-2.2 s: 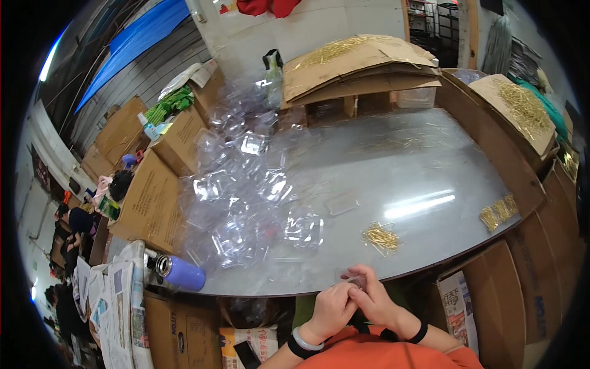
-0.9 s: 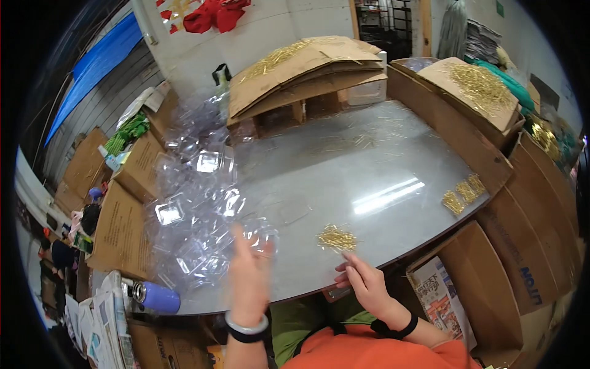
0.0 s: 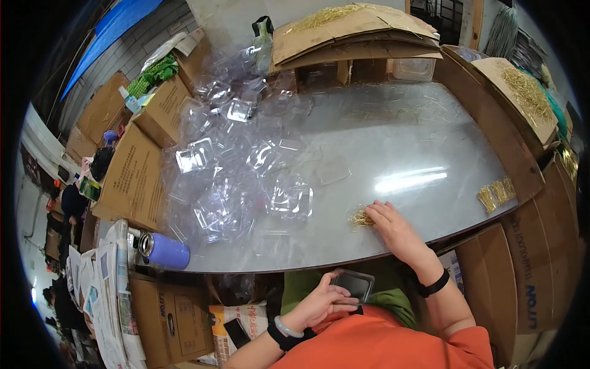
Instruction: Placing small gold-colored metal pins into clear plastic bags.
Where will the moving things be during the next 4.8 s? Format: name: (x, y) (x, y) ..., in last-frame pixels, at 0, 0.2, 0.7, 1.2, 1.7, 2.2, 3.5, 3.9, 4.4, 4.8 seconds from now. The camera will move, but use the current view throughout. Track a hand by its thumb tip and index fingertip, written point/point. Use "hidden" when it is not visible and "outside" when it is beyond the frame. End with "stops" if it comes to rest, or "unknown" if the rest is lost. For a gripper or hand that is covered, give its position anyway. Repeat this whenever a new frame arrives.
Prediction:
clear plastic blister tray: (352, 285) (352, 275) (341, 280) (359, 228) (369, 231) (367, 237) (370, 239) (367, 232) (364, 235) (364, 236)
pile of gold pins: (364, 218) (359, 219) (337, 283) (353, 230) (367, 232) (366, 237) (368, 239) (367, 232) (362, 235) (363, 236)
left hand: (342, 293)/(340, 274) (344, 275)/(340, 270) (343, 292)/(340, 268) (360, 251)/(343, 218) (366, 249)/(355, 215) (365, 252)/(357, 222) (366, 255)/(360, 222) (357, 248)/(338, 220) (369, 251)/(352, 221) (368, 253)/(353, 221)
right hand: (377, 227)/(370, 209) (372, 230)/(362, 210) (357, 294)/(342, 280) (367, 239)/(358, 227) (383, 218)/(379, 205) (380, 223)/(376, 217) (389, 225)/(384, 211) (387, 238)/(391, 229) (381, 215)/(381, 206) (382, 218)/(380, 205)

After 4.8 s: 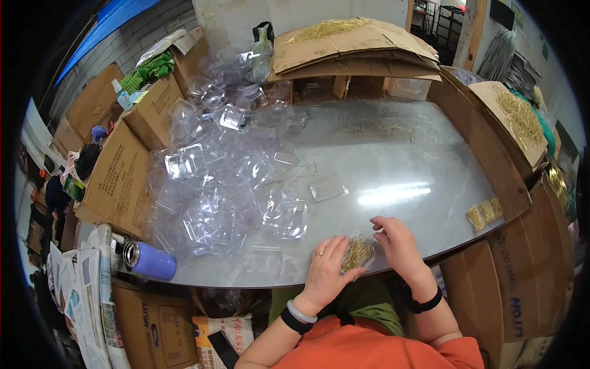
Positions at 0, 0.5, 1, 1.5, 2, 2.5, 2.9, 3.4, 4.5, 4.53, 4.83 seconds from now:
clear plastic blister tray: (358, 254) (356, 256) (357, 256) (357, 256) (359, 256) (357, 260) (359, 259) (346, 264) (356, 237) stops
pile of gold pins: (357, 254) (355, 256) (357, 256) (356, 257) (358, 256) (355, 260) (359, 259) (346, 264) (357, 237) stops
left hand: (361, 270)/(347, 239) (363, 271)/(353, 242) (362, 271)/(354, 247) (361, 271)/(353, 247) (360, 271)/(352, 247) (355, 268)/(351, 247) (357, 278)/(350, 244) (340, 276)/(331, 227) (350, 270)/(343, 240) (349, 270)/(343, 238) (344, 273)/(341, 244)
right hand: (376, 236)/(375, 224) (377, 244)/(374, 235) (373, 230)/(372, 220) (377, 243)/(376, 232) (376, 240)/(375, 228) (367, 260)/(368, 243) (361, 276)/(364, 242) (350, 277)/(347, 251) (424, 139)/(439, 132) (431, 138)/(447, 134) (464, 159)/(479, 168)

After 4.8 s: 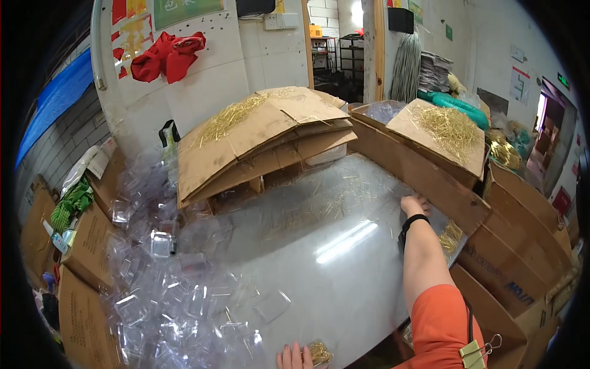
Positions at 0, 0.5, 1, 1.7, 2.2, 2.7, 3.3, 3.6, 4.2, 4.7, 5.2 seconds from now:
small bunch of loose gold pins: (321, 208) (334, 203) (305, 226) (324, 298) (324, 305) (332, 336) (326, 352) (337, 346) (338, 347) (328, 355) (329, 356)
left hand: (321, 368)/(306, 347) (323, 364)/(306, 346) (325, 364)/(308, 348) (309, 362)/(295, 348) outside/(313, 364) (335, 355)/(313, 340) (333, 355)/(303, 333) (334, 355)/(320, 334) (337, 353)/(325, 332) (335, 362)/(310, 332) (330, 357)/(316, 342)
right hand: (402, 195)/(419, 195) (331, 208)/(346, 194) (294, 231)/(298, 211) (329, 334)/(318, 307) (333, 324)/(328, 309) (352, 334)/(339, 325) (347, 344)/(325, 344) (344, 335)/(337, 322) (347, 343)/(338, 324) (340, 357)/(325, 340) (336, 354)/(317, 340)

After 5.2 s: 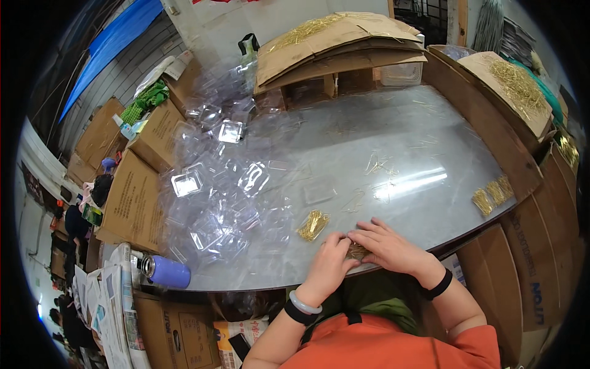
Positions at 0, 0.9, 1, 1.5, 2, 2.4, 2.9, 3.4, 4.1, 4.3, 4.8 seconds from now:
clear plastic blister tray: (313, 225) (313, 225) (313, 225) (313, 225) (313, 225) (313, 225) (313, 225) (313, 225) (316, 220) (323, 224) (336, 263)
pile of gold pins: (313, 225) (313, 225) (313, 225) (313, 225) (313, 225) (313, 225) (313, 225) (313, 225) (316, 220) (323, 224) (336, 263)
small bunch of loose gold pins: (357, 251) (369, 247) (369, 247) (370, 245) (369, 247) (369, 247) (358, 252) (357, 252) (362, 245) (362, 245) (368, 243)
left hand: (358, 261)/(351, 239) (364, 268)/(357, 233) (364, 268)/(358, 233) (372, 261)/(359, 237) (366, 259)/(363, 231) (362, 258)/(365, 229) (359, 258)/(356, 226) (355, 261)/(352, 239) (308, 234)/(310, 239) (315, 236)/(319, 240) (324, 279)/(327, 284)
right hand: (364, 260)/(352, 235) (378, 250)/(373, 229) (382, 250)/(379, 229) (385, 254)/(386, 233) (380, 256)/(377, 221) (375, 254)/(372, 228) (366, 256)/(360, 233) (372, 256)/(363, 243) (373, 249)/(370, 237) (373, 250)/(369, 237) (382, 243)/(375, 233)

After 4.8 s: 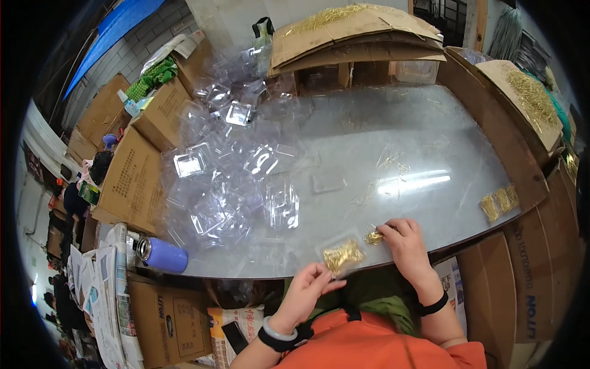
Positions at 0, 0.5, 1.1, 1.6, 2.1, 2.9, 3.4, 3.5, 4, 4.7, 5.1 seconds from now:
clear plastic blister tray: (342, 256) (362, 286) (349, 255) (353, 255) (360, 254) (367, 256) (365, 254) (363, 254) (356, 246) (340, 254) (349, 241)
pile of gold pins: (342, 256) (362, 287) (346, 255) (351, 255) (360, 254) (366, 256) (364, 254) (362, 253) (353, 245) (339, 254) (348, 241)
small bunch of loose gold pins: (374, 237) (362, 265) (350, 251) hidden hidden hidden hidden hidden hidden hidden hidden
left hand: (327, 271)/(330, 277) (345, 296)/(346, 299) (333, 269)/(325, 263) (337, 264)/(333, 237) (345, 263)/(343, 236) (345, 267)/(347, 242) (347, 267)/(352, 246) (346, 265)/(350, 244) (348, 260)/(342, 236) (336, 278)/(313, 224) (326, 265)/(312, 225)
right hand: (388, 239)/(382, 228) (378, 266)/(368, 255) (361, 253)/(353, 242) (367, 250)/(360, 241) (364, 269)/(372, 238) (379, 246)/(383, 238) (354, 275)/(371, 240) (357, 270)/(374, 235) (353, 254)/(358, 225) (336, 269)/(346, 235) (346, 254)/(356, 226)

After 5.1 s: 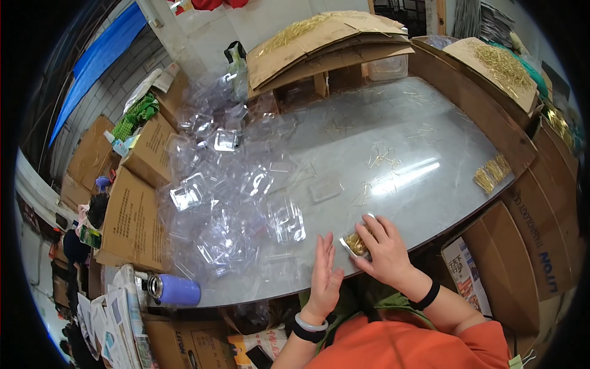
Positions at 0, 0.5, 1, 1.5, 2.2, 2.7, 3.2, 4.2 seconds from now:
pile of gold pins: (356, 243) (356, 243) (364, 241) (358, 243) (353, 251) (356, 247) (362, 253) (364, 239)
left hand: (340, 270)/(318, 235) (359, 257)/(342, 229) (361, 257)/(354, 235) (359, 259)/(344, 234) (361, 263)/(333, 227) (360, 266)/(337, 227) (363, 268)/(344, 228) (369, 260)/(358, 234)
right hand: (356, 256)/(360, 227) (359, 259)/(363, 220) (372, 257)/(371, 218) (371, 256)/(370, 234) (356, 256)/(356, 245) (357, 260)/(356, 233) (361, 264)/(361, 236) (381, 253)/(374, 225)

